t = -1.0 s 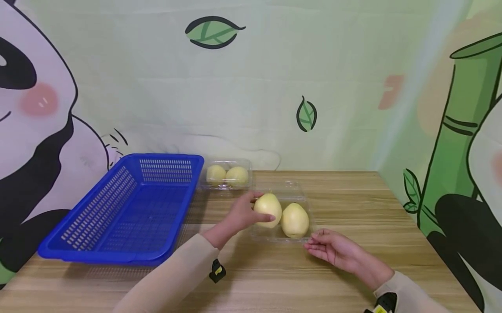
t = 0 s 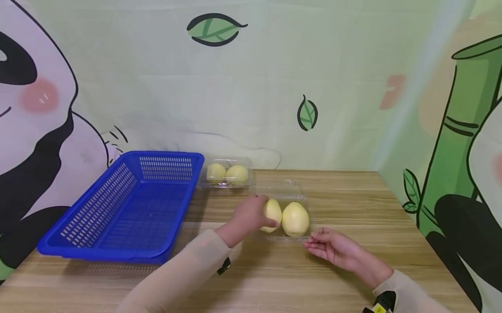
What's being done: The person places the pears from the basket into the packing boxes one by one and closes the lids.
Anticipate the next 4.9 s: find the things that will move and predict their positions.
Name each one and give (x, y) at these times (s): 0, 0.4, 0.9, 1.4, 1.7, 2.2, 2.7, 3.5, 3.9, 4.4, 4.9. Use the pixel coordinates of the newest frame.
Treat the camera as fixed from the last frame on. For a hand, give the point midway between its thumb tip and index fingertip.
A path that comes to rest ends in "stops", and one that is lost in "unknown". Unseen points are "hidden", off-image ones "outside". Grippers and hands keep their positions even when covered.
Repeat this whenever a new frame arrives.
left hand: (269, 208) (269, 214) (269, 216) (268, 203) (262, 196) (246, 202) (237, 215) (247, 224) stops
right hand: (304, 228) (303, 229) (303, 229) (303, 229) (304, 229) (316, 223) (316, 202) (302, 190) (297, 189) (297, 188) (300, 184)

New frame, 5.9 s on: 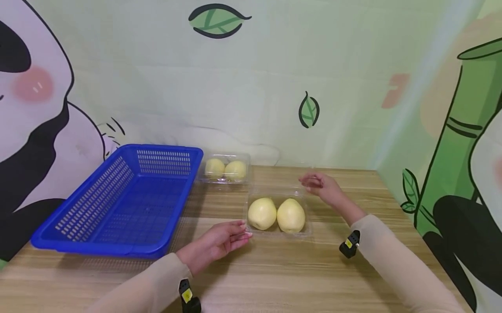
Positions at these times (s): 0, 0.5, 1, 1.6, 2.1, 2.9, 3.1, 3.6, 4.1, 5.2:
left hand: (244, 220) (243, 220) (244, 220) (242, 215) (246, 220) (247, 221) (246, 221) (242, 215) (246, 197) (251, 205)
right hand: (297, 181) (298, 186) (297, 194) (298, 197) (299, 197) (297, 196) (297, 196) (298, 193) (313, 195) (299, 220)

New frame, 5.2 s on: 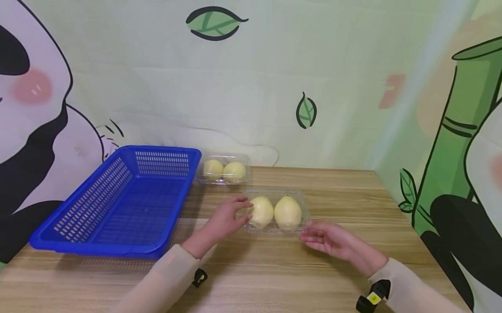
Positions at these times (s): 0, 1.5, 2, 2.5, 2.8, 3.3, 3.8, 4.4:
pale yellow pear: (260, 212) (260, 212) (260, 212) (261, 211) (264, 205) (266, 195) (266, 189) hidden
clear plastic clamshell box: (275, 213) (276, 212) (275, 213) (276, 211) (279, 207) (280, 196) (279, 190) hidden
left hand: (249, 206) (249, 201) (237, 210) (232, 215) (236, 210) (239, 202) (242, 201) unknown
right hand: (297, 220) (298, 223) (296, 223) (297, 221) (298, 217) (297, 206) (296, 199) unknown

